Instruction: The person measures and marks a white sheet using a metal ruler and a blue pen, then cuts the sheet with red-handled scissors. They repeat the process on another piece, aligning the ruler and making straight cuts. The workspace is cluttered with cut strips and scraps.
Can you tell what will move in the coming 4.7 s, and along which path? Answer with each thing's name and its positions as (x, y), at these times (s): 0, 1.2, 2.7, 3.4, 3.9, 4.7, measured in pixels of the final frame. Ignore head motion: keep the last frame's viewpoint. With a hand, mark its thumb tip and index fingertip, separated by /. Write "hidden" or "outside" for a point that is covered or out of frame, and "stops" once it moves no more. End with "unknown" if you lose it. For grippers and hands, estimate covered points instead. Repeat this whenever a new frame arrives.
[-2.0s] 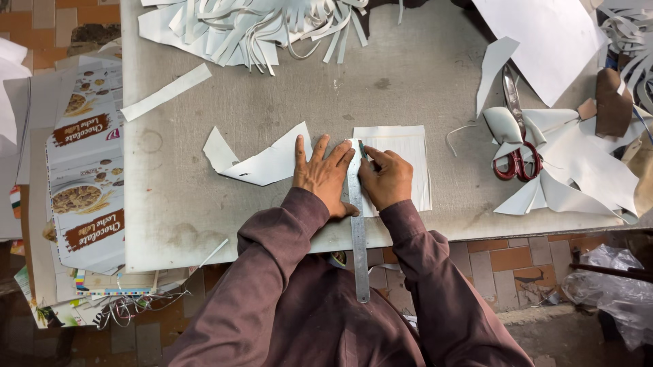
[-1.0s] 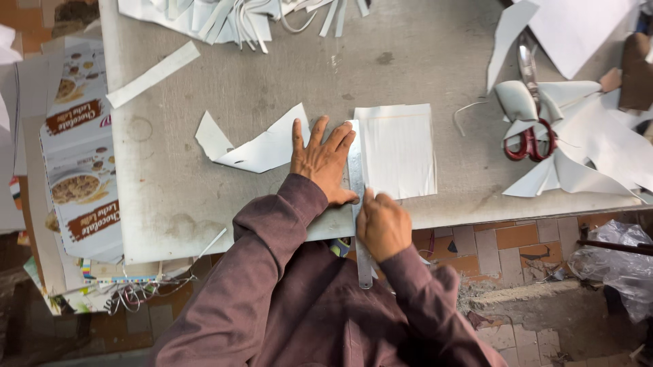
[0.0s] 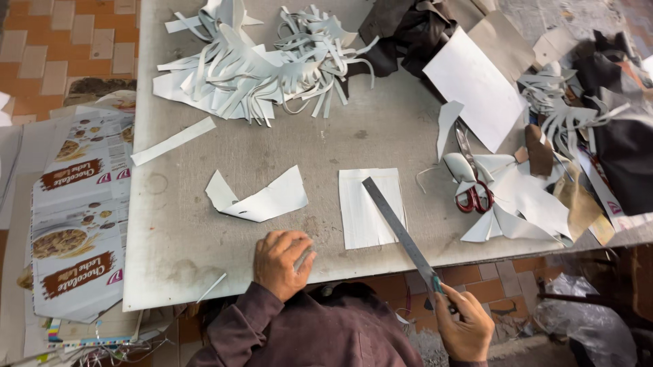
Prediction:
metal ruler: (402, 234) (363, 227) (342, 204) (343, 193) (341, 190) (342, 185)
teal utility knife: (437, 285) (367, 300) (344, 251) (343, 240) (341, 237) (343, 230)
left hand: (312, 255)/(309, 244) (335, 210)/(339, 187) (338, 193)/(334, 152) (337, 186)/(335, 144) (336, 184)/(334, 142) (337, 179)/(334, 135)
right hand: (438, 294)/(444, 280) (366, 289)/(366, 280) (344, 259)/(346, 247) (344, 249)/(345, 237) (343, 246)/(343, 235) (346, 239)/(346, 227)

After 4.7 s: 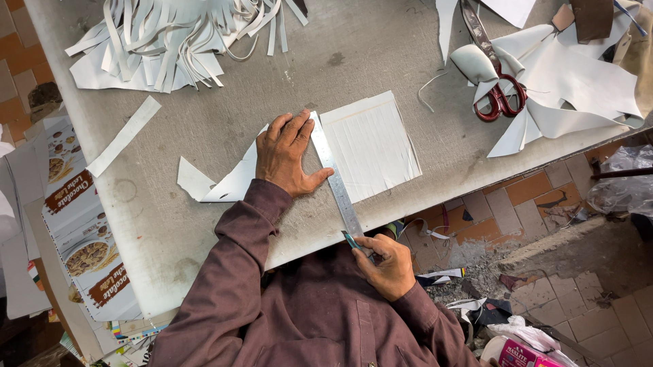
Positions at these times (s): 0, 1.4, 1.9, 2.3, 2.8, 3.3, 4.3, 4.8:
metal ruler: (337, 186) (330, 165) (328, 163) (327, 162) (328, 158) (330, 155) stops
teal utility knife: (351, 242) (340, 196) (335, 192) (336, 191) (307, 98) (300, 81) stops
left hand: (329, 176)/(310, 124) (327, 167)/(308, 117) (323, 165)/(305, 114) (323, 162)/(305, 112) (322, 153)/(308, 114) (324, 154)/(308, 112) (326, 151)/(310, 106) (327, 152)/(310, 104)
right hand: (356, 252)/(354, 237) (354, 214)/(354, 203) (349, 212)/(349, 201) (352, 212)/(351, 201) (330, 126)/(330, 110) (326, 108)/(326, 93) (323, 108)/(323, 94) (320, 106)/(321, 98)

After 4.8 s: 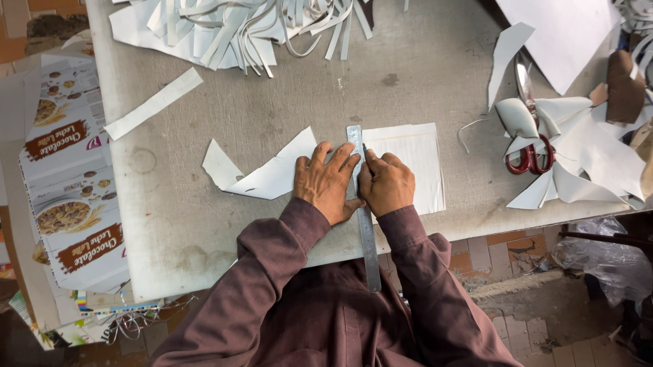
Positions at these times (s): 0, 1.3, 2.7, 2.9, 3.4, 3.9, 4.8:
metal ruler: (363, 208) (364, 212) (358, 175) (372, 170) (391, 149) stops
teal utility knife: (365, 154) (378, 254) (527, 178) stops
square white leather piece: (408, 161) (408, 161) (405, 165) (419, 176) (457, 127) (449, 173) (398, 78)
left hand: (359, 208)/(353, 156) (361, 213)/(354, 163) (395, 245)/(386, 231) (411, 232)/(394, 212) (433, 166)/(422, 151) (448, 163)/(446, 153) (332, 229)/(326, 233)
right hand: (365, 163)/(366, 153) (377, 264)/(378, 261) (430, 128)/(431, 120) (448, 152)/(447, 139) (527, 112)/(520, 101) (465, 162)/(446, 160) outside/(434, 4)

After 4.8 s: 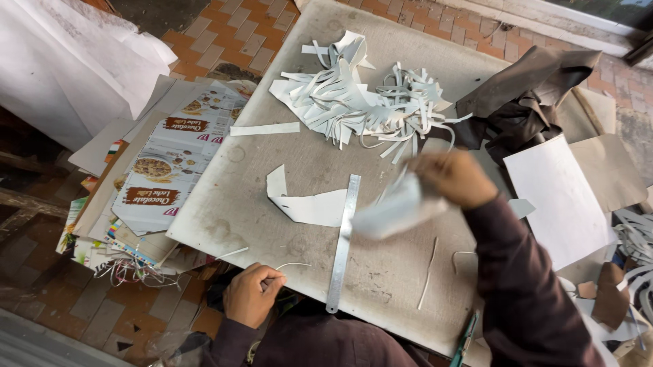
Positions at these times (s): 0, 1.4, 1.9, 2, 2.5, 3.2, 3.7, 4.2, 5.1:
metal ruler: (343, 244) (342, 226) (423, 228) (432, 227) (419, 244) (419, 244) (419, 244) (419, 244) (424, 246)
square white leather piece: (396, 209) (381, 68) stops
long irregular white leather offcut: (582, 321) (558, 328) (637, 300) outside outside (380, 220) (347, 207) (354, 194) (348, 189)
left hand: (283, 278)/(278, 278) (336, 267)/(331, 239) (403, 277)/(403, 248) (416, 271)/(418, 236) (632, 269)/(584, 238) (307, 195)/(301, 182) (278, 191)/(271, 186) (279, 168)/(273, 162) (405, 239)/(396, 186)
right hand: (423, 172)/(411, 169) (569, 287)/(587, 279) outside outside outside (462, 235)/(461, 218) (436, 222)/(447, 221) (448, 212)/(457, 208) (403, 275)/(400, 275)

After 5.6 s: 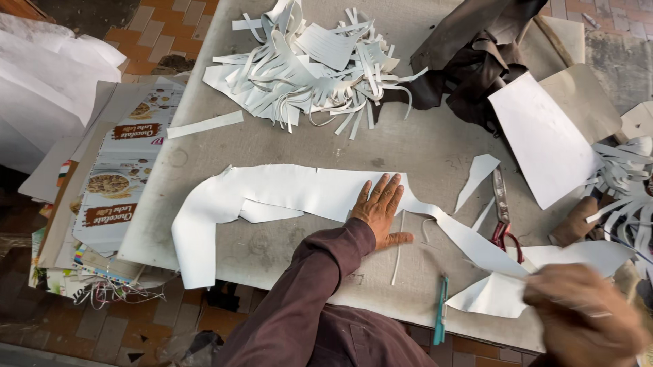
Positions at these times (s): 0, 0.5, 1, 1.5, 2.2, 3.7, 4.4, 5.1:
metal ruler: (443, 224) (509, 217) (631, 225) (618, 243) stops
teal utility knife: (441, 310) (441, 310) (441, 310) (474, 320) (466, 301) stops
long irregular white leather offcut: (301, 191) (319, 193) (283, 189) stops
white paper template sheet: (542, 138) (542, 138) (542, 138) (542, 138) (361, 180) (355, 247) (361, 248) (361, 241)
left hand: (413, 240)/(401, 185) (384, 255)/(373, 214) (415, 308)/(435, 298) (461, 298)/(473, 297) (362, 217)/(347, 200) (379, 243)/(378, 205) (382, 241)/(382, 203) (392, 246)/(400, 179)
right hand: (531, 293)/(537, 288) (515, 265)/(528, 268) (607, 276)/(617, 289) (551, 228)/(581, 201) (369, 277)/(361, 262) (383, 272)/(405, 246) (572, 242)/(583, 234) (429, 207)/(436, 201)

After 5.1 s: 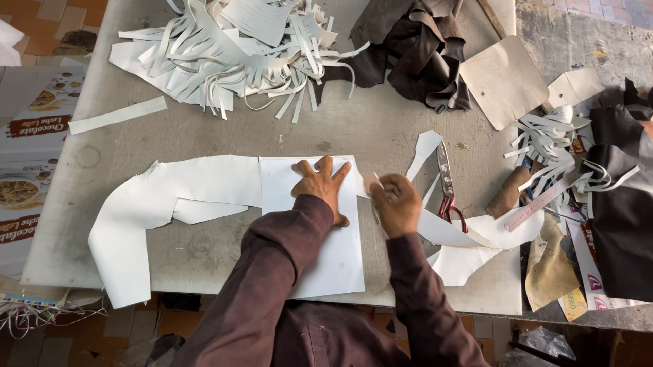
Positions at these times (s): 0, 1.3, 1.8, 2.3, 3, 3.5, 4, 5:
thin marking pen: (377, 194) (382, 322) (332, 316) (353, 230) (271, 154) (304, 157) (385, 160) hidden
left hand: (342, 229)/(345, 161) (343, 221)/(334, 166) (340, 224)/(333, 175) (334, 220)/(329, 178) (328, 213)/(319, 204) (330, 211)/(323, 184) (330, 209)/(327, 177) (328, 211)/(328, 174)
right hand: (374, 187)/(381, 180) (381, 290)/(370, 299) (347, 310)/(337, 314) (352, 238)/(356, 230) (268, 154)/(261, 145) (302, 160)/(293, 149) (380, 160)/(379, 148) (357, 262)/(359, 270)

